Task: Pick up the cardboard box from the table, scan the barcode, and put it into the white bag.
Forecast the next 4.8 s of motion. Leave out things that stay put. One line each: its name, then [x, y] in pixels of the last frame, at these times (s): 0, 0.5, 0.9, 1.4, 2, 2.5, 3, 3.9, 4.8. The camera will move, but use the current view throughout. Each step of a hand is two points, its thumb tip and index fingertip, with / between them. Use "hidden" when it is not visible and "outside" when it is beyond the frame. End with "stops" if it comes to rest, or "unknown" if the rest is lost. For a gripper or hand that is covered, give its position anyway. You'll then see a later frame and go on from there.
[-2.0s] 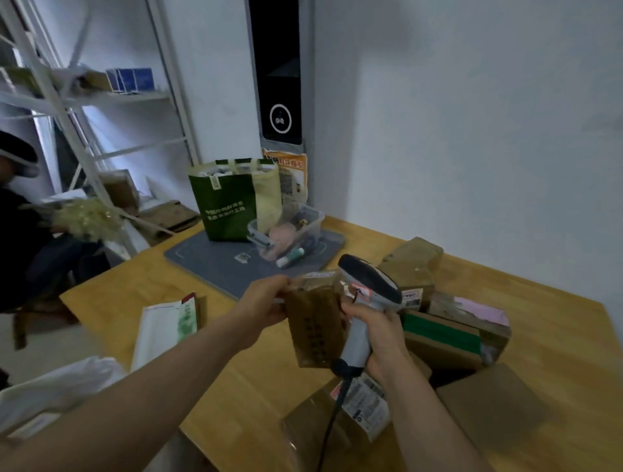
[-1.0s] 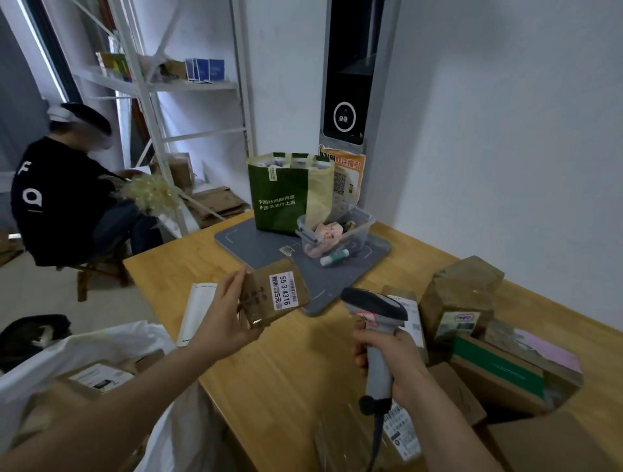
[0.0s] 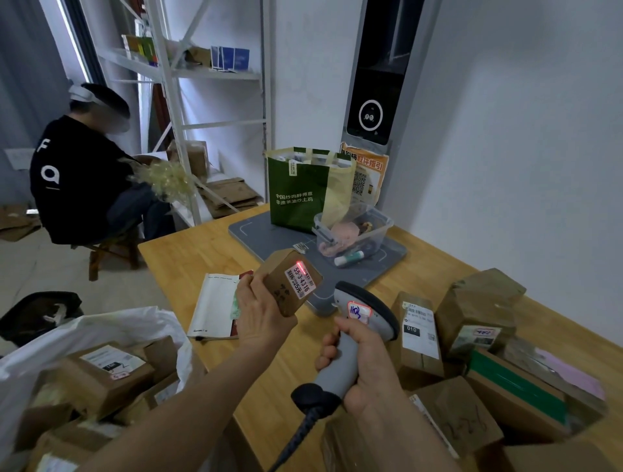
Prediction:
gray handheld barcode scanner: [350, 343] [335, 344] [233, 375] [230, 392] [415, 405] outside outside [331, 373] [301, 310]
small cardboard box with numbered sticker: [290, 280] [276, 283] [112, 354] [112, 401] [142, 396] stops
long cardboard box marked 2-2-6: [428, 426] [428, 426] [428, 426] [428, 426] [428, 426] outside [378, 454] [279, 309] [217, 328]
left hand: [292, 316]/[259, 274] [284, 315]/[248, 277] [94, 357]/[84, 406] [87, 423]/[98, 427] [368, 439]/[350, 356] outside/[479, 457] [394, 424]/[372, 377] [259, 359]/[257, 282] [168, 411]/[136, 334]
right hand: [323, 323]/[329, 332] [313, 319]/[317, 327] [209, 361]/[213, 368] [200, 382]/[205, 388] [383, 386]/[384, 392] [493, 453]/[490, 459] [420, 463]/[424, 466] [318, 398]/[319, 395] [264, 309]/[284, 308]

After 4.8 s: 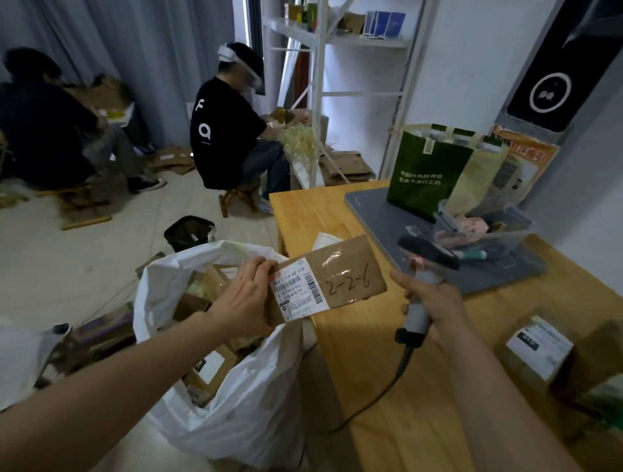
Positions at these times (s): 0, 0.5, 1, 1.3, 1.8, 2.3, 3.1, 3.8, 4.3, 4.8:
gray handheld barcode scanner: [424, 284] [324, 260] [245, 245] [195, 246] [175, 293] [276, 320] [276, 311] [299, 329] [361, 347] [602, 433]
small cardboard box with numbered sticker: [257, 313] [257, 313] [257, 313] [257, 313] [257, 313] [264, 314] [264, 355] stops
long cardboard box marked 2-2-6: [323, 280] [286, 277] [221, 288] [188, 298] [182, 333] [203, 341] stops
large white woven bag: [222, 346] [222, 346] [222, 346] [222, 346] [208, 323] [184, 312] [190, 320] [225, 336] [214, 337] [232, 328]
left hand: [287, 328]/[275, 261] [240, 319]/[224, 258] [144, 316]/[123, 327] [87, 290]/[95, 292] [82, 313]/[90, 312] [241, 314]/[256, 302] [218, 368]/[210, 349] [192, 393]/[195, 387] [290, 368]/[283, 356] [530, 388]/[483, 328]
right hand: [390, 271]/[404, 278] [299, 260]/[312, 258] [215, 253]/[239, 243] [167, 265]/[203, 239] [163, 312]/[180, 292] [255, 329]/[270, 329] [263, 329]/[267, 324] [282, 345]/[291, 339] [334, 330]/[339, 350] [552, 398]/[566, 414]

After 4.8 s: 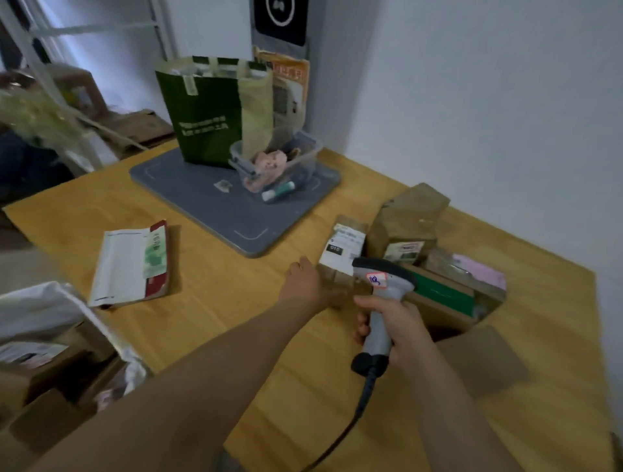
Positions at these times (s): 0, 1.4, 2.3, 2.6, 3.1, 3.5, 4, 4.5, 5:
gray handheld barcode scanner: [380, 309] [278, 310] [154, 343] [214, 333] [460, 390] [552, 449] [454, 405] [400, 392] [304, 368]
narrow cardboard box with white label: [341, 253] [239, 263] [11, 370] [98, 353] [109, 363] stops
plain cardboard box with blue-cornered label: [482, 362] [482, 362] [482, 362] [482, 362] [482, 362] [455, 374] [352, 374] [304, 305] [231, 295]
left hand: [342, 293]/[299, 259] [217, 324]/[177, 273] outside [98, 371]/[9, 375] [411, 387]/[386, 314] [477, 405]/[435, 347] [359, 396]/[331, 321] [306, 342]/[275, 311] [233, 335]/[206, 312]
right hand: [346, 301]/[356, 309] [245, 303]/[256, 313] [109, 353]/[124, 349] [177, 337]/[185, 336] [417, 371]/[429, 383] [509, 423]/[527, 439] [421, 391]/[433, 399] [364, 392]/[376, 397] [270, 380]/[281, 396]

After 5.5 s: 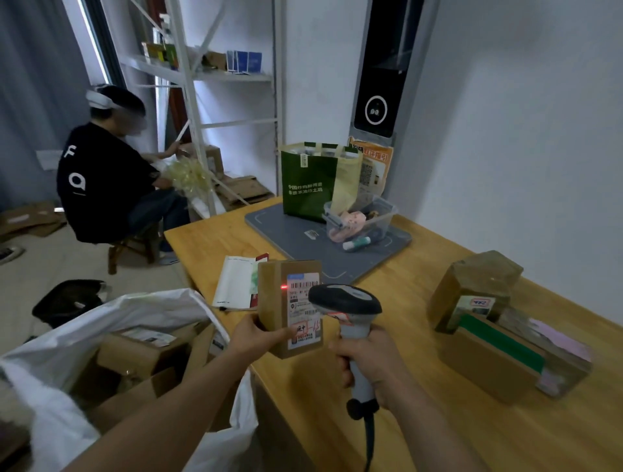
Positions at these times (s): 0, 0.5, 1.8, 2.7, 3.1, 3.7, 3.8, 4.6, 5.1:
gray handheld barcode scanner: [354, 339] [304, 334] [595, 425] [520, 458] [435, 394] [340, 350] [333, 348] [304, 342] [355, 346]
plain cardboard box with blue-cornered label: [290, 307] [206, 321] hidden hidden hidden hidden hidden hidden hidden
cardboard box with green tape: [493, 356] [493, 356] [495, 360] [443, 429] [377, 348] [287, 316] [280, 316] [223, 313] [132, 366]
left hand: [296, 332]/[274, 318] [217, 329]/[211, 345] [491, 370]/[506, 335] [422, 468]/[407, 368] [342, 363]/[372, 294] [260, 325]/[297, 268] [253, 324]/[291, 266] [215, 333]/[201, 278] [250, 332]/[212, 308]
right hand: [329, 349]/[334, 349] [280, 342]/[290, 348] [553, 410]/[562, 412] [491, 434]/[494, 438] [414, 410]/[428, 417] [330, 369]/[335, 355] [323, 367]/[327, 352] [288, 362]/[295, 335] [332, 358]/[340, 361]

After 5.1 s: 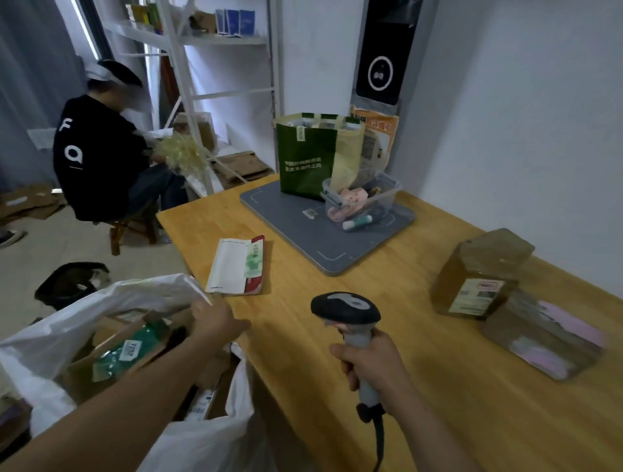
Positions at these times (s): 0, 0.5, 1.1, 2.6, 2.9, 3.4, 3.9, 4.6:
gray handheld barcode scanner: [355, 341] [562, 351] [529, 365] [422, 326] [402, 321] [299, 335] [328, 343] [448, 364]
taped cardboard box with yellowish label: [471, 282] [478, 287] [430, 274] [340, 252] [312, 254] [181, 333] [169, 385] hidden
left hand: [247, 320]/[208, 295] [487, 293]/[471, 242] [442, 265]/[419, 264] [327, 275]/[309, 263] [301, 274]/[289, 276] [157, 337]/[133, 310] [160, 358]/[173, 330] [350, 329]/[357, 305]
right hand: [331, 352]/[339, 356] [519, 335]/[530, 342] [496, 357]/[499, 354] [396, 297]/[408, 309] [379, 294]/[386, 305] [273, 321]/[278, 325] [304, 325]/[311, 330] [420, 343]/[428, 350]

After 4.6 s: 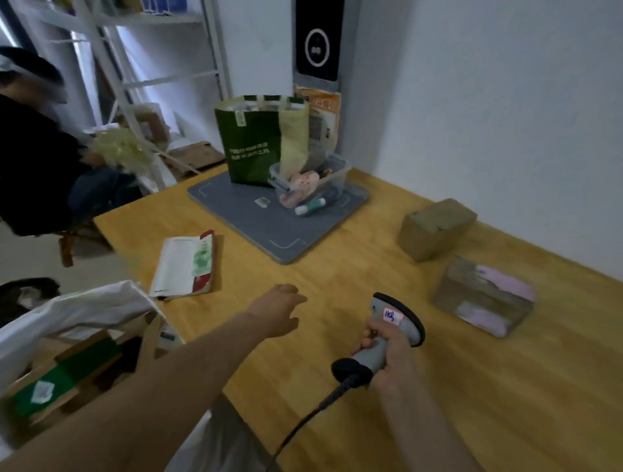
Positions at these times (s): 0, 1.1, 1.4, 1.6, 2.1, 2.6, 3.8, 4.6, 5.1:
gray handheld barcode scanner: [384, 339] [560, 391] [541, 382] [513, 384] [451, 349] [307, 332] [195, 333] [260, 300] [464, 266]
cardboard box with pink patches: [484, 297] [461, 328] [456, 343] [444, 351] [382, 344] [252, 290] outside [70, 303] hidden
left hand: [295, 316]/[303, 291] [470, 313]/[448, 291] [442, 341]/[421, 298] [426, 342]/[407, 308] [375, 347]/[352, 337] [243, 308]/[235, 293] [20, 318]/outside [190, 287]/[185, 259] [425, 238]/[397, 206]
right hand: [358, 321]/[363, 328] [530, 370]/[535, 373] [513, 358]/[511, 367] [488, 360]/[489, 372] [423, 335]/[429, 338] [279, 342]/[287, 343] [165, 349]/[174, 344] [236, 300]/[241, 308] [444, 252]/[444, 258]

